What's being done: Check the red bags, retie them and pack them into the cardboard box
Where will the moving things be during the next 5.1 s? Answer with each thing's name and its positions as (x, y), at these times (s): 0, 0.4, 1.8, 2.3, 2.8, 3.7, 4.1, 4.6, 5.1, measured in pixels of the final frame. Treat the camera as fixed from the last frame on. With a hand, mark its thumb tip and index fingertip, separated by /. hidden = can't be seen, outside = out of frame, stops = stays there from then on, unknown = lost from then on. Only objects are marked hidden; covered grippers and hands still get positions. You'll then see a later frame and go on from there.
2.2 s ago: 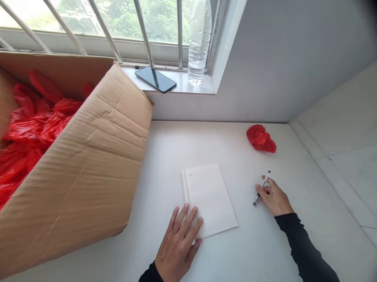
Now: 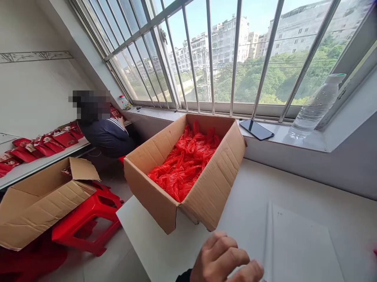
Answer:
red plastic bag of small packets: hidden outside (297, 272) (291, 274) (292, 277) (293, 281) outside (291, 280) (288, 279)
left hand: (248, 262)/(263, 271) (280, 264)/(287, 264) (279, 269)/(281, 264) (266, 254)/(266, 255) (279, 274)/(278, 263) (266, 255)/(263, 253) (255, 240)/(251, 240) (264, 260)/(252, 235) (274, 279)/(279, 278)

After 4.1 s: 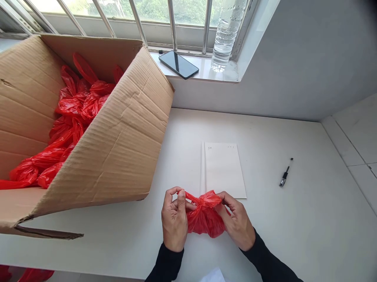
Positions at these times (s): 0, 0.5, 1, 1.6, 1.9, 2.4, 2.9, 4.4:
red plastic bag of small packets: (206, 215) (207, 212) (205, 211) (206, 214) (205, 215) (204, 217) (207, 216) (214, 219)
left hand: (185, 191)/(183, 191) (191, 203)/(183, 188) (200, 210)/(204, 206) (186, 204)/(185, 203) (181, 207)/(180, 198) (177, 211)/(180, 205) (171, 211)/(171, 207) (188, 226)/(192, 217)
right hand: (215, 199)/(209, 204) (220, 197)/(215, 202) (213, 214)/(212, 200) (221, 209)/(219, 201) (227, 207)/(231, 189) (234, 209)/(234, 192) (240, 206)/(238, 204) (239, 225)/(223, 207)

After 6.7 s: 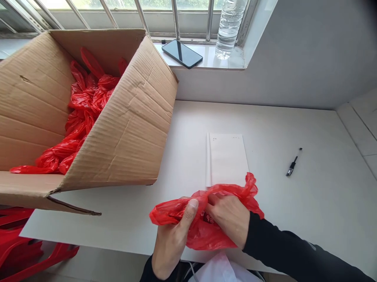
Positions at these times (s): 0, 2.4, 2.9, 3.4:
right hand: (216, 209)/(206, 208) (222, 205)/(214, 201) unknown

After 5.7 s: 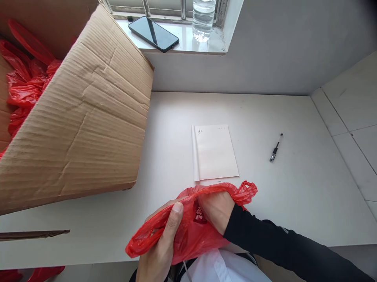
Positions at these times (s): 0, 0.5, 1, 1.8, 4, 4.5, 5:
right hand: (202, 205)/(201, 206) (211, 215)/(205, 211) (221, 220)/(215, 219) (205, 221)/(208, 218) unknown

